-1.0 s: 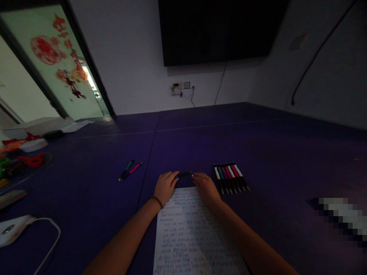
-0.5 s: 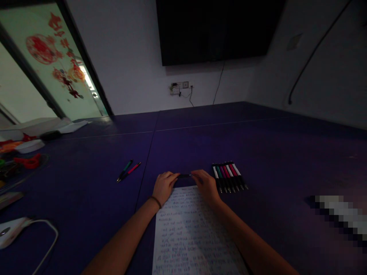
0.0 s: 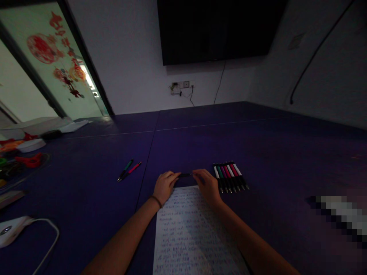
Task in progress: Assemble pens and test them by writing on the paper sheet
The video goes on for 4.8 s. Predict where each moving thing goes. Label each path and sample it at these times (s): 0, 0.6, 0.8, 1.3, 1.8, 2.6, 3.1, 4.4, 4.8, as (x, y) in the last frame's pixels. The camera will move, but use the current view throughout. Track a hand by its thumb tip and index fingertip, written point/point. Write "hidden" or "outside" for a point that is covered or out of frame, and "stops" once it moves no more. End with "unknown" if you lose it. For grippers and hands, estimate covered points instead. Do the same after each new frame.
right hand: (195, 176)/(191, 174) (192, 177)/(189, 177) (192, 177)/(191, 176) (191, 178)/(192, 183) (190, 179)/(191, 182) (190, 179)/(192, 186) (190, 180)/(193, 187) (188, 181)/(191, 188) (188, 180)/(192, 193)

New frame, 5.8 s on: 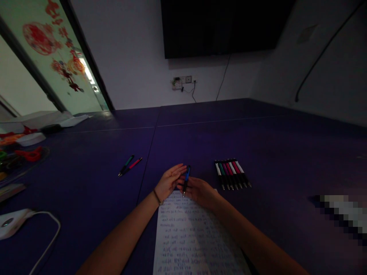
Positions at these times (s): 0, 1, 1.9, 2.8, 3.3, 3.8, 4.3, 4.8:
blue pen with black grip: (186, 180) (183, 183) (187, 177) (193, 176) (228, 183) (201, 200) (198, 206) (188, 205)
handwritten paper sheet: (192, 231) (192, 231) (192, 231) (194, 240) (200, 236) (199, 234) stops
left hand: (181, 174)/(183, 165) (185, 178)/(183, 163) (180, 169)/(180, 164) outside/(213, 246) outside/(213, 232) outside/(210, 235) outside/(192, 232) outside/(189, 237)
right hand: (188, 180)/(182, 178) (185, 182)/(180, 182) (188, 180)/(184, 176) (191, 179)/(192, 178) (199, 177)/(198, 177) (189, 192)/(190, 201) (175, 203)/(182, 210) (173, 205)/(176, 216)

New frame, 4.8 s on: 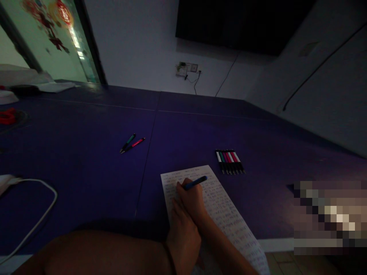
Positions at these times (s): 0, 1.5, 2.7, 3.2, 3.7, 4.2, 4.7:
blue pen with black grip: (193, 184) (193, 182) (193, 181) (206, 159) (202, 163) (198, 165) (197, 167)
left hand: (201, 258)/(190, 211) (202, 264)/(189, 213) (201, 263)/(189, 213) (188, 223)/(185, 201) (204, 194)/(192, 194) (191, 158)/(189, 154) (194, 160)/(191, 151)
right hand: (178, 183)/(182, 192) (181, 185)/(183, 192) (181, 185)/(183, 191) (191, 166)/(197, 168) (201, 156)/(198, 153) (197, 161)/(194, 157) (198, 161)/(195, 160)

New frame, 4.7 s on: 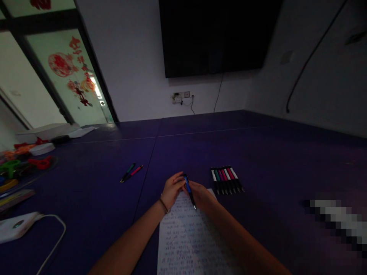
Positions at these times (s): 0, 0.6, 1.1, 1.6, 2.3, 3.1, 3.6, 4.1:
blue pen with black grip: (189, 190) (183, 191) (182, 188) (184, 188) stops

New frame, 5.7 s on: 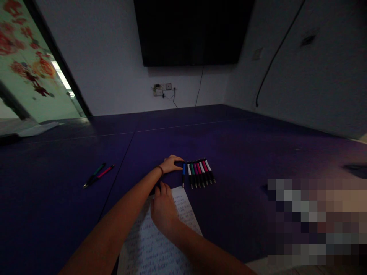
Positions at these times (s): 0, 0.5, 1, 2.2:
left hand: (183, 169)/(185, 162) (184, 170)/(185, 161) (184, 170)/(186, 162) (154, 170)/(155, 163)

